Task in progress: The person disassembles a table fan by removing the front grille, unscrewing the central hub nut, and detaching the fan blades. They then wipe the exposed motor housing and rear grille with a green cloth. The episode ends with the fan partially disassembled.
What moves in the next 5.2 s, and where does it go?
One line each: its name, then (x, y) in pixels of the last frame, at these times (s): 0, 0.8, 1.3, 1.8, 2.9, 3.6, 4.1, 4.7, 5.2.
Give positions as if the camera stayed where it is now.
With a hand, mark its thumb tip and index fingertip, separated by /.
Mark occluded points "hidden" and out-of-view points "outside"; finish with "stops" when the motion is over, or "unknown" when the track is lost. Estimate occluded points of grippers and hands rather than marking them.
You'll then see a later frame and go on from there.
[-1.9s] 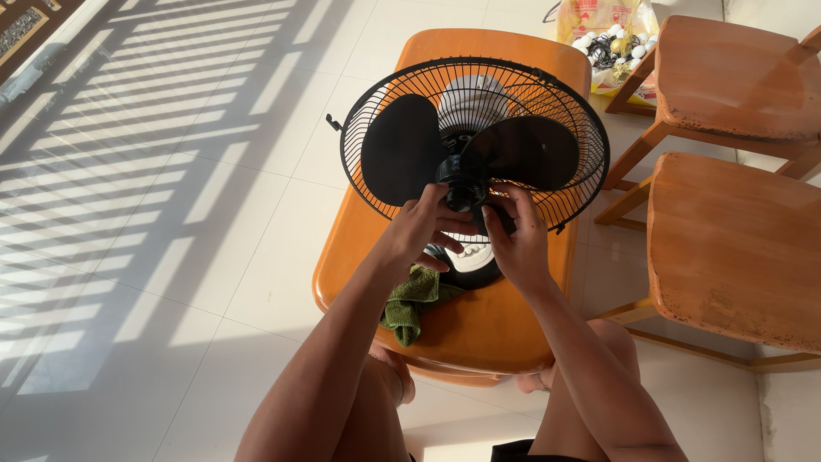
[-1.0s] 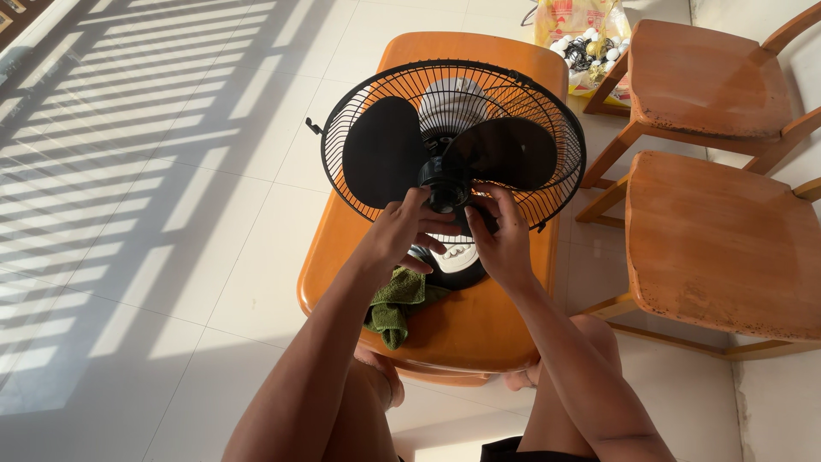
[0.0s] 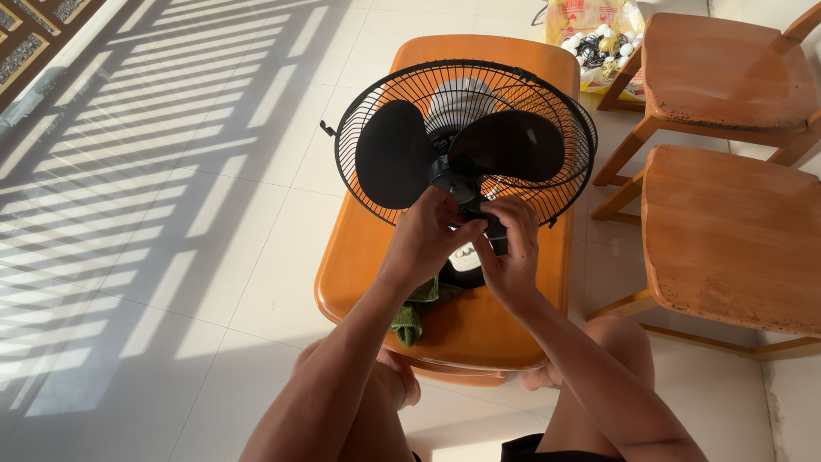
small round black blade cap: (489, 226) (535, 247) (516, 247) (518, 250) hidden (522, 250) stops
table fan body with black rear grille: (464, 144) (459, 166) (461, 155) (456, 150) (467, 154) (473, 147) (467, 139) stops
left hand: (483, 225)/(457, 211) (474, 193)/(449, 163) (478, 201)/(447, 164) (477, 196)/(437, 159) (491, 200)/(422, 139) (458, 202)/(437, 185) (461, 191)/(440, 172) (460, 193)/(452, 182) (466, 195)/(456, 183)
right hand: (468, 230)/(483, 209) (539, 245)/(543, 237) (514, 245)/(521, 237) (515, 245)/(523, 238) (504, 212)/(496, 208) (536, 224)/(556, 225) (470, 193)/(471, 183) (479, 197)/(479, 181) (484, 194)/(480, 182)

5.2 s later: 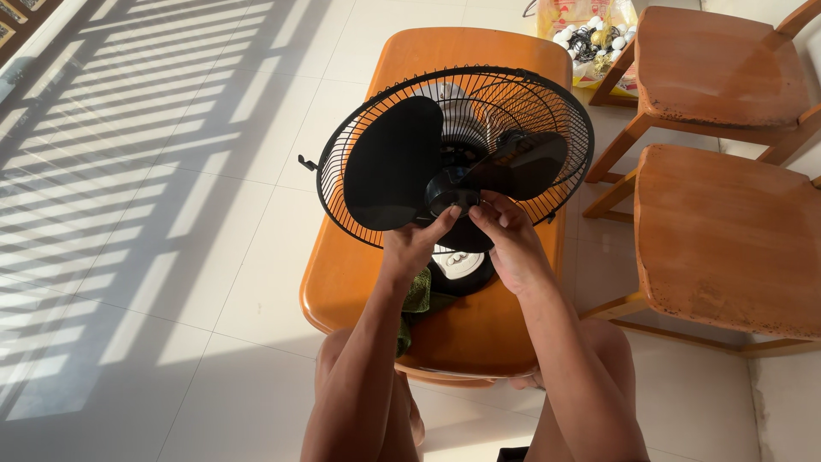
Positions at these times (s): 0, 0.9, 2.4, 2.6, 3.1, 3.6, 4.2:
left hand: (456, 212)/(446, 199) (458, 214)/(441, 203) (460, 219)/(424, 187) (465, 214)/(436, 177) (465, 218)/(446, 172) (463, 210)/(452, 169) (464, 216)/(448, 188)
right hand: (474, 211)/(470, 196) (472, 215)/(470, 204) (465, 205)/(490, 177) (474, 213)/(507, 187) (479, 211)/(486, 190) (478, 216)/(482, 198) (476, 217)/(484, 199)

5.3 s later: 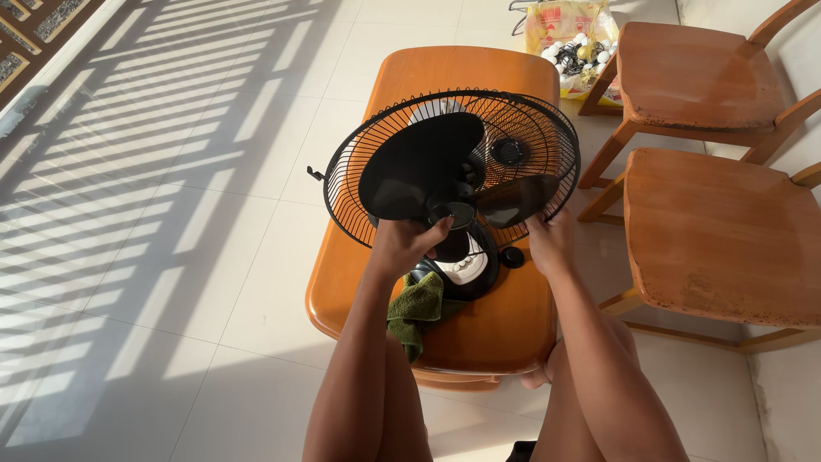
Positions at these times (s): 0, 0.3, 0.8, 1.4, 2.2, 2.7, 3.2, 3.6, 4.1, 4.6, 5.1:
black three-blade fan propeller: (452, 209) (454, 211) (451, 219) (456, 190) (468, 176) (468, 176) (431, 201) (427, 202) (430, 199) (426, 205) (421, 202)
green cloth: (416, 309) (416, 309) (416, 309) (416, 309) (370, 255) (386, 280) stops
table fan body with black rear grille: (457, 175) (458, 175) (453, 186) (468, 155) (483, 150) (450, 178) (444, 178) (443, 183) (445, 180) stops
left hand: (451, 223)/(436, 205) (454, 222)/(447, 205) (453, 231)/(444, 218) (454, 205)/(435, 189) (367, 275)/(364, 254) (359, 245)/(354, 254) (464, 227)/(411, 197) (418, 206)/(439, 255) (442, 231)/(438, 177) (448, 232)/(413, 194) (395, 225)/(366, 221)
right hand: (521, 200)/(523, 215) (522, 197)/(522, 210) (523, 196)/(523, 200) (530, 195)/(533, 188) (541, 193)/(542, 191) (523, 199)/(524, 199) (518, 203)/(513, 214) (515, 206)/(513, 209) stops

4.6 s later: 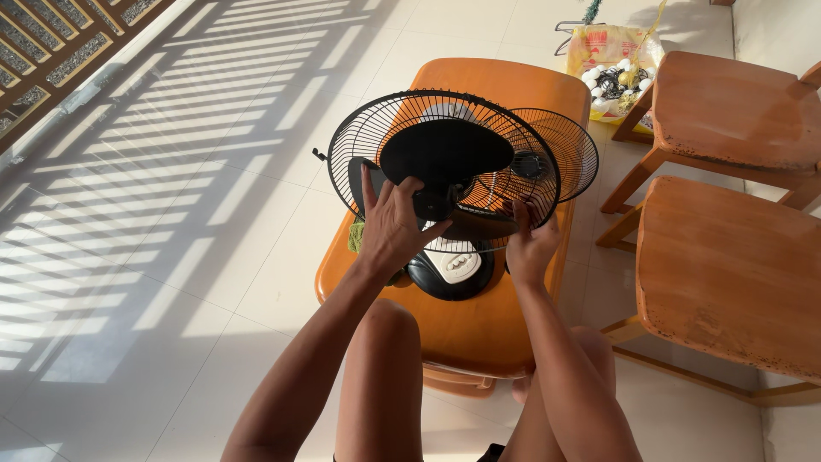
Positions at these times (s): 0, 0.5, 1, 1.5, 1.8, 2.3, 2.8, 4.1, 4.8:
black three-blade fan propeller: (434, 200) (430, 197) (429, 198) (430, 199) (436, 201) (439, 202) (442, 230) (492, 267) (589, 143)
table fan body with black rear grille: (444, 171) (442, 169) (442, 168) (438, 166) (438, 168) (439, 167) (442, 173) (425, 172) (417, 155)
left hand: (447, 224)/(415, 183) (398, 212)/(371, 206) (414, 224)/(408, 201) (431, 217)/(426, 205) (431, 212)/(426, 203) (436, 215)/(433, 213) (440, 242)/(434, 224) (486, 292)/(478, 256) (508, 240)/(506, 227)
right hand: (516, 205)/(516, 209) (517, 206)/(517, 209) (516, 206)/(517, 209) (513, 203)/(516, 204) (510, 201)/(512, 212) (513, 200)/(517, 195) (521, 198)/(523, 203) (575, 265)/(560, 243) (610, 190)/(593, 182)

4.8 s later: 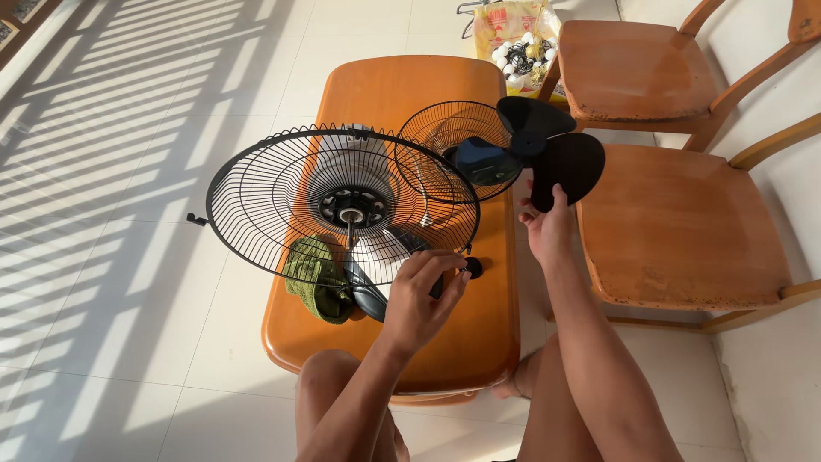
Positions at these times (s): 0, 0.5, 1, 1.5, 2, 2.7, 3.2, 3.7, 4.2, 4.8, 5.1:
black three-blade fan propeller: (529, 146) (480, 164) (480, 184) stops
table fan body with black rear grille: (349, 203) (372, 206) (368, 208) (382, 209) (377, 210) (378, 211) (378, 207) (385, 209) (383, 209) (378, 212) (375, 210)
black grille locking ring: (351, 212) (351, 212) (351, 212) (369, 233) (362, 227) (365, 233) (360, 234) (369, 231) (365, 227) (366, 233) (360, 228)
left hand: (465, 277)/(461, 263) (440, 257)/(434, 255) (399, 250)/(377, 240) (396, 221)/(354, 233) (399, 221)/(359, 242) (402, 223)/(360, 240) (399, 226)/(360, 241) (412, 230)/(363, 235) (398, 218)/(379, 258) (402, 224)/(367, 243) (392, 220)/(370, 251)
right hand: (557, 187)/(539, 181) (495, 187)/(478, 194) (513, 198)/(488, 208) (455, 259)/(456, 271) (445, 270)/(445, 277) (450, 272)/(449, 280) (449, 269)/(446, 275) (447, 258)/(442, 257) (442, 268)/(438, 262) stops

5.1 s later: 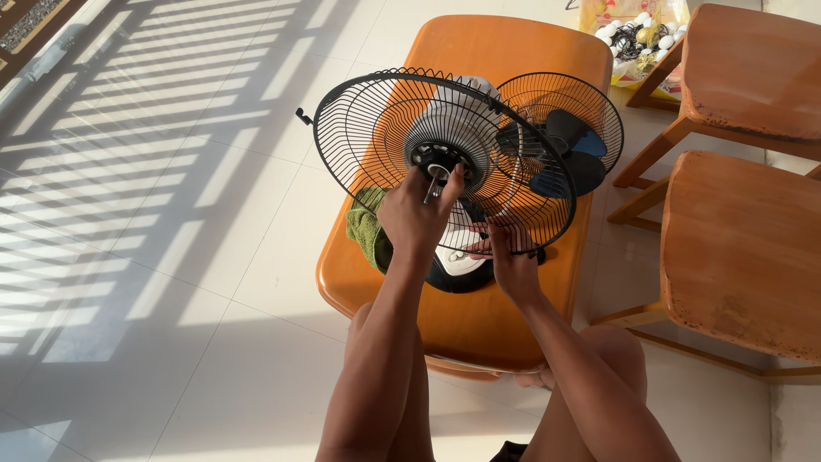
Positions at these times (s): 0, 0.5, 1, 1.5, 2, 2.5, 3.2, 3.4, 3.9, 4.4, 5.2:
left hand: (461, 171)/(431, 200) (473, 182)/(440, 196) (458, 173)/(434, 203) (464, 175)/(435, 198) (456, 165)/(451, 200) (471, 179)/(432, 200) (435, 160)/(454, 203) (461, 171)/(434, 195) (463, 170)/(428, 199) (466, 184)/(419, 164) (465, 172)/(422, 193)

